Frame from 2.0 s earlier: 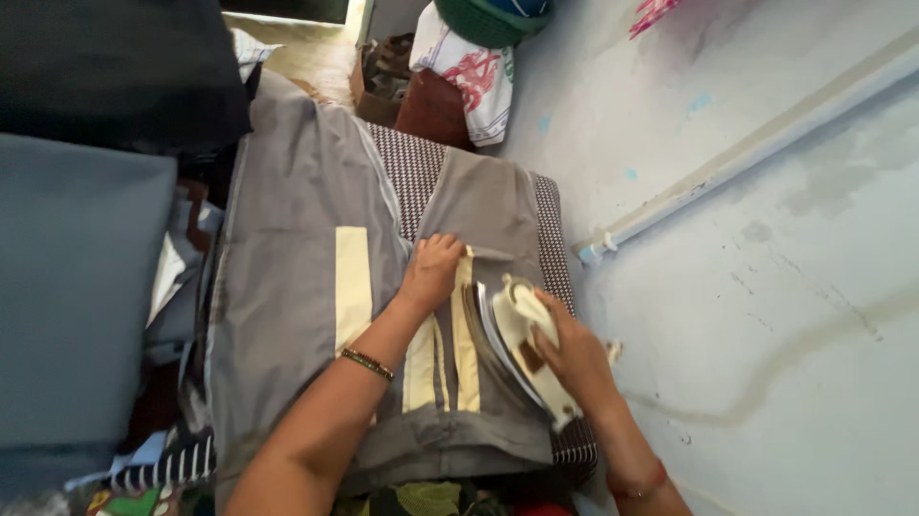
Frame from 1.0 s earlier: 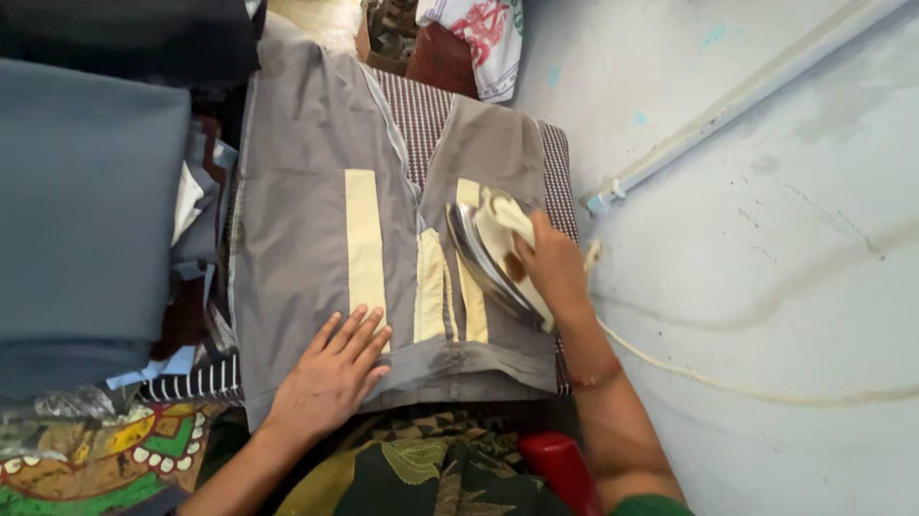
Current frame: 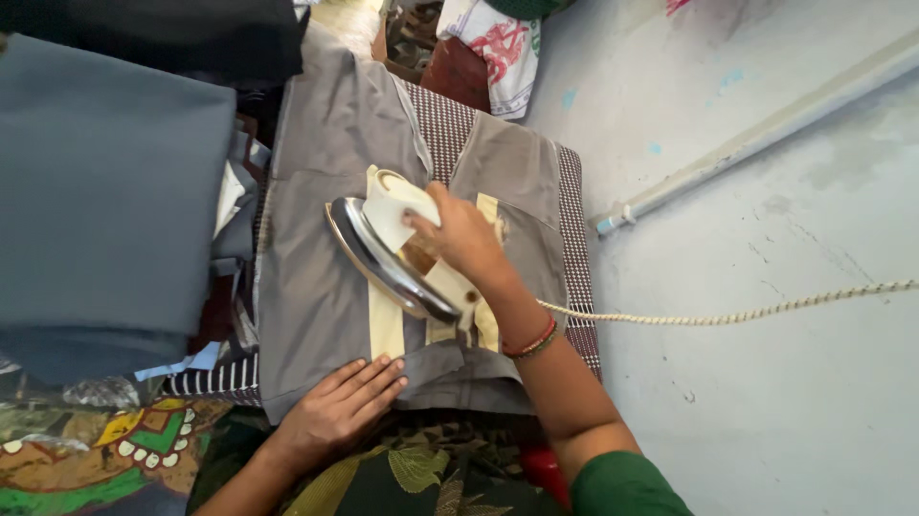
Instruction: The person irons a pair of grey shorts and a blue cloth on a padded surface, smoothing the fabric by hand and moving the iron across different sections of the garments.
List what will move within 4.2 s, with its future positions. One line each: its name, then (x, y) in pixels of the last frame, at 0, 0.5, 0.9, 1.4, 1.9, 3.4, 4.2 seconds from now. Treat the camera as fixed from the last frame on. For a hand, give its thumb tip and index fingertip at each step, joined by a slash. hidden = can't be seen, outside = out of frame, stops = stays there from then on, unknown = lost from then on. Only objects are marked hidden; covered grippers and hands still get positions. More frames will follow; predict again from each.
cream corded clothes iron: (399, 248) (385, 261) (354, 188) (349, 279) (333, 261) (393, 148) (395, 260)
left hand: (378, 409)/(399, 377) (372, 412)/(398, 387) (368, 413)/(394, 387) (372, 405)/(394, 385) (367, 408)/(393, 383) (371, 412)/(396, 390) (372, 401)/(382, 383)
right hand: (401, 222)/(421, 205) (400, 245)/(398, 190) (360, 169)/(366, 122) (368, 264)/(359, 218) (344, 258)/(330, 206) (404, 129)/(419, 92) (402, 242)/(414, 193)

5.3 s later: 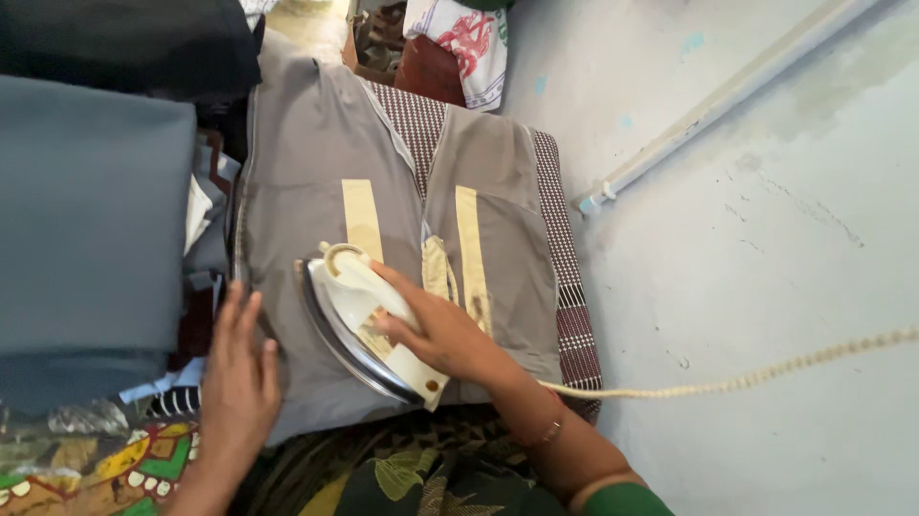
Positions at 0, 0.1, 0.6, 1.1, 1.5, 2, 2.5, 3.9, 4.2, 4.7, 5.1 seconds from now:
cream corded clothes iron: (369, 325) (371, 322) (322, 175) (351, 230) (353, 151) (342, 228) (318, 181) (371, 202) (378, 140) (372, 209) (373, 177)
grey shorts with cream strips: (402, 244) (402, 244) (402, 244) (402, 244) (402, 244) (402, 244) (402, 244) (402, 244) (402, 244) (402, 244) (383, 226)
left hand: (271, 341)/(261, 297) (295, 340)/(289, 307) (311, 346)/(307, 325) (323, 344)/(318, 308) (320, 346)/(317, 312) (321, 349)/(317, 314) (320, 344)/(316, 311) (371, 184)/(367, 135) (377, 122)/(372, 80) (365, 194)/(353, 146) (362, 168)/(356, 124)
right hand: (379, 327)/(371, 262) (385, 328)/(380, 260) (329, 164)/(334, 109) (368, 217)/(375, 166) (365, 147)/(366, 86) (358, 217)/(354, 160) (337, 183)/(325, 116) (436, 215)/(439, 190) (459, 198)/(457, 181) (450, 190)/(446, 175) (390, 114)/(394, 112)

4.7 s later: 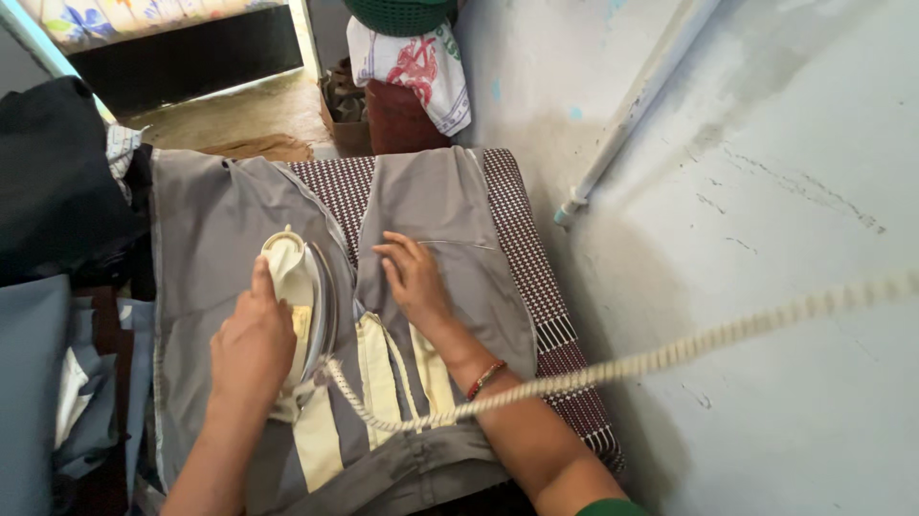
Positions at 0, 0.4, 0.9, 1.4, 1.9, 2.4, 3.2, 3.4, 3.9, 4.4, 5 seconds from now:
cream corded clothes iron: (299, 318) (293, 281) (295, 287) (292, 286) (291, 278) (289, 258) (279, 232) (274, 280) (251, 243) (281, 329) (291, 272)
left hand: (284, 306)/(255, 259) (277, 276)/(256, 232) (282, 282)/(260, 237) (280, 284)/(259, 235) (284, 276)/(263, 227) (272, 243)/(263, 198) (253, 218)/(236, 177) (262, 270)/(230, 225) (232, 230)/(201, 193) (267, 316)/(239, 263) (270, 263)/(250, 220)
right hand: (387, 260)/(378, 245) (319, 188)/(325, 182) (313, 165)/(327, 171) (280, 182)/(292, 160) (273, 180)/(268, 156) (416, 235)/(420, 213) (403, 248)/(407, 220) (402, 250)/(404, 222) stops

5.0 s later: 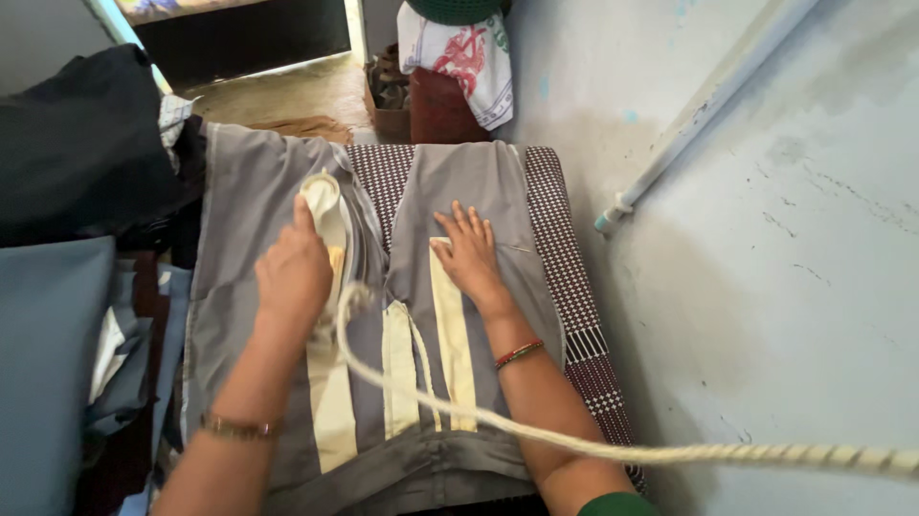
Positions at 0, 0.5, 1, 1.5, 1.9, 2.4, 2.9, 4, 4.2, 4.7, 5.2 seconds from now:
cream corded clothes iron: (330, 255) (276, 248) (310, 314) (340, 227) (337, 317) (345, 266) (329, 340) (282, 238) (287, 256) (318, 314) (349, 307)
left hand: (311, 244)/(295, 199) (264, 233)/(227, 196) (300, 296)/(262, 249) (324, 212)/(305, 173) (315, 304)/(297, 255) (346, 252)/(307, 214) (314, 322)/(282, 278) (268, 224)/(231, 190) (265, 237)/(234, 199) (306, 297)/(271, 257) (342, 292)/(303, 254)

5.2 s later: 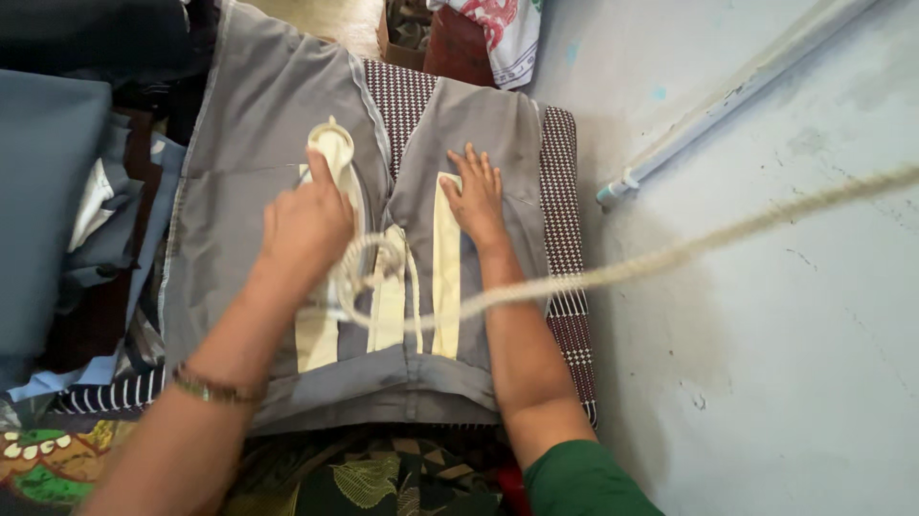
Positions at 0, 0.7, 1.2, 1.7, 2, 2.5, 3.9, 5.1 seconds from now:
cream corded clothes iron: (339, 212) (345, 186) (298, 265) (254, 245) (262, 232) (307, 223) (359, 334) (506, 260)
left hand: (336, 195)/(303, 148) (338, 170)/(313, 118) (283, 243)/(253, 193) (240, 220)/(203, 169) (251, 210)/(210, 165) (299, 221)/(303, 155) (364, 331)/(353, 248) (468, 283)/(470, 250)
right hand: (443, 180)/(453, 152) (444, 182)/(454, 155) (441, 185)/(450, 156) (444, 186)/(453, 158) (443, 187)/(452, 159) (444, 184)/(453, 156) (546, 242)/(530, 241) (535, 399)/(526, 370)

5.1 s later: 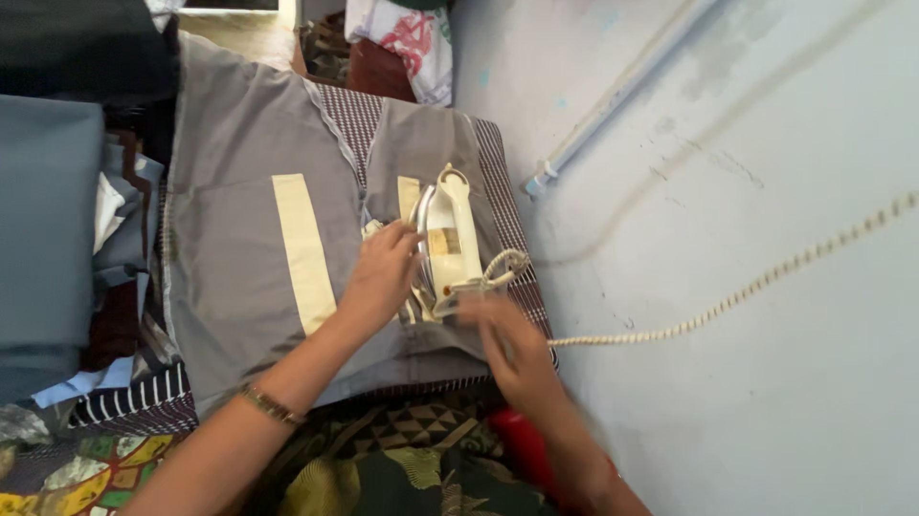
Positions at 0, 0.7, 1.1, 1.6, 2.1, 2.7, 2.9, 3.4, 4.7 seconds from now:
cream corded clothes iron: (447, 241) (446, 178) (451, 150) (424, 164) (414, 151) (445, 268) (438, 242) (476, 283) (495, 141)
grey shorts with cream strips: (342, 241) (342, 241) (342, 241) (342, 241) (342, 241) (342, 241) (342, 241) (342, 241) (277, 188)
left hand: (418, 264)/(416, 236) (407, 331)/(418, 301) (401, 333)/(413, 305) (401, 332)/(410, 307) (399, 325)/(410, 304) (389, 321)/(390, 288) (396, 327)/(396, 290) (406, 385)/(405, 309) (250, 279)/(249, 279)
right hand: (486, 333)/(476, 312) (458, 172)/(451, 129) (460, 144)/(465, 97) (432, 159)/(430, 112) (416, 140)/(416, 94) (464, 275)/(456, 215) (449, 245)/(457, 187) (493, 280)/(497, 225) (501, 166)/(516, 154)

